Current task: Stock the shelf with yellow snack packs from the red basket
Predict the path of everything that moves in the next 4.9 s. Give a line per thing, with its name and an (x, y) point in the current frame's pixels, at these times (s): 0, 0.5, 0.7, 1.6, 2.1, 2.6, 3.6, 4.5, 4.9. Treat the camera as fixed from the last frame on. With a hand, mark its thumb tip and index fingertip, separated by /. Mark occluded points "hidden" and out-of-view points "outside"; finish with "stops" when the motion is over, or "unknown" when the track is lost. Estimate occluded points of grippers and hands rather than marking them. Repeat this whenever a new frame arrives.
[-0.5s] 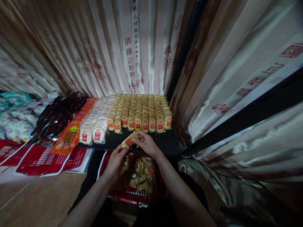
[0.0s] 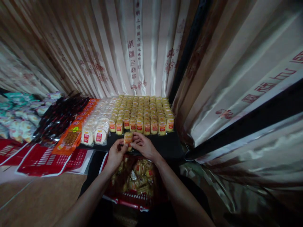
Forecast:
yellow snack pack with red label: (128, 139) (123, 129) (124, 128) (125, 127) (125, 126) stops
left hand: (129, 144)/(128, 142) (123, 133)/(121, 131) (124, 133)/(122, 129) (125, 133)/(126, 131) (126, 134)/(129, 130) (126, 134)/(129, 129) (126, 136)/(129, 127) stops
right hand: (130, 144)/(131, 134) (129, 147)/(124, 135) (129, 146)/(125, 134) (129, 146)/(126, 134) (129, 145)/(126, 132) (130, 145)/(126, 131) (131, 144)/(127, 127) (127, 139)/(128, 127) (126, 138)/(128, 126)

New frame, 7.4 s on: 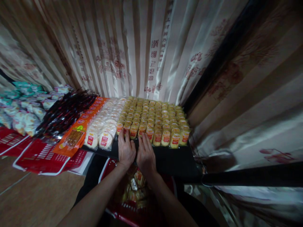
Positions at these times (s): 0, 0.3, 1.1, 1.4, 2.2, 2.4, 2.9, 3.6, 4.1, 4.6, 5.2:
left hand: (131, 140)/(129, 130) (131, 140)/(129, 130) (133, 144)/(134, 133) (143, 150)/(148, 141) (146, 150)/(152, 139) (147, 150)/(152, 139) (147, 151)/(152, 139) (156, 153)/(161, 144) (153, 151)/(160, 143) (155, 152)/(161, 143) (155, 154)/(162, 145)
right hand: (140, 147)/(138, 137) (145, 150)/(144, 139) (147, 148)/(143, 136) (152, 145)/(150, 133) (156, 149)/(153, 137) (156, 148)/(153, 137) (155, 148)/(153, 137) (159, 145)/(156, 134) (164, 149)/(163, 140) (162, 146)/(161, 138) (165, 144)/(162, 135)

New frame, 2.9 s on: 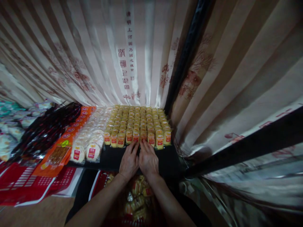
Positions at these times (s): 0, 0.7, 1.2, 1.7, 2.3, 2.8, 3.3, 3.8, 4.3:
left hand: (135, 156)/(139, 144) (144, 156)/(147, 147) (141, 155)/(146, 146) (142, 156)/(147, 146) (143, 157)/(149, 148) (150, 155)/(154, 146) (147, 154)/(153, 145) (146, 155)/(152, 146) (146, 155)/(152, 148)
right hand: (143, 151)/(140, 141) (145, 148)/(142, 138) (149, 151)/(148, 143) (149, 149)/(147, 141) (150, 146)/(148, 138) (150, 147)/(150, 138) (158, 149)/(159, 142) (159, 148)/(158, 141) (162, 147)/(167, 137)

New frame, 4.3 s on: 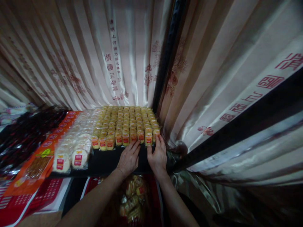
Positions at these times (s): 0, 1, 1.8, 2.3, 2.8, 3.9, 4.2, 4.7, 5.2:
yellow snack pack with red label: hidden hidden hidden hidden hidden (116, 183) (118, 179) (118, 167) (123, 142)
left hand: (136, 155)/(141, 146) (136, 155)/(140, 149) (118, 193)/(123, 190) (115, 191)/(115, 180) (120, 189)/(121, 185) (103, 196)/(106, 194) (100, 191)/(106, 185) (106, 175)/(110, 162) (112, 160)/(115, 150)
right hand: (150, 145)/(155, 135) (150, 144)/(152, 135) (123, 202)/(123, 208) (120, 191)/(117, 187) (120, 187)/(118, 181) (108, 192)/(112, 175) (110, 187)/(114, 179) (113, 180)/(112, 167) (117, 150)/(122, 145)

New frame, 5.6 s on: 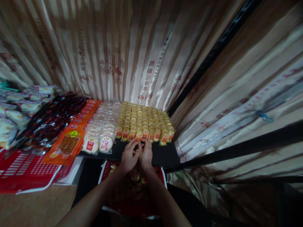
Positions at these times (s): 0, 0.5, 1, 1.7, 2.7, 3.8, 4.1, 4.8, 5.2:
yellow snack pack with red label: hidden hidden hidden hidden hidden (135, 170) (142, 157) (145, 139) (145, 139)
left hand: (137, 150)/(140, 143) (137, 149)/(140, 142) (138, 150)/(140, 142) (132, 164)/(137, 160) (117, 187)/(118, 184) (135, 170)/(134, 170) (141, 157)/(140, 153) (140, 155)/(147, 146) (139, 155)/(146, 146)
right hand: (141, 144)/(141, 141) (143, 145)/(140, 139) (143, 147)/(141, 137) (137, 173)/(134, 164) unknown

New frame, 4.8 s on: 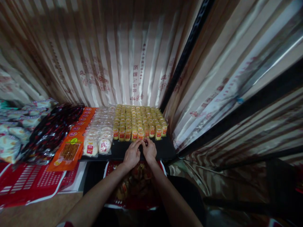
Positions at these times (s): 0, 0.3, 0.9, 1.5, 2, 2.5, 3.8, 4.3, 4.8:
yellow snack pack with red label: hidden hidden hidden hidden hidden hidden (138, 169) (149, 156) (149, 137)
left hand: (137, 151)/(143, 142) (137, 152)/(142, 143) (137, 151)/(142, 145) (134, 187)/(134, 189) (142, 185)/(143, 185) unknown
right hand: (143, 141)/(143, 140) (144, 142)/(144, 139) (145, 146)/(141, 139) (140, 183)/(139, 183) (136, 187)/(136, 186) (138, 185)/(135, 183) (142, 170)/(139, 163) (149, 161)/(152, 153) (149, 141)/(152, 135)

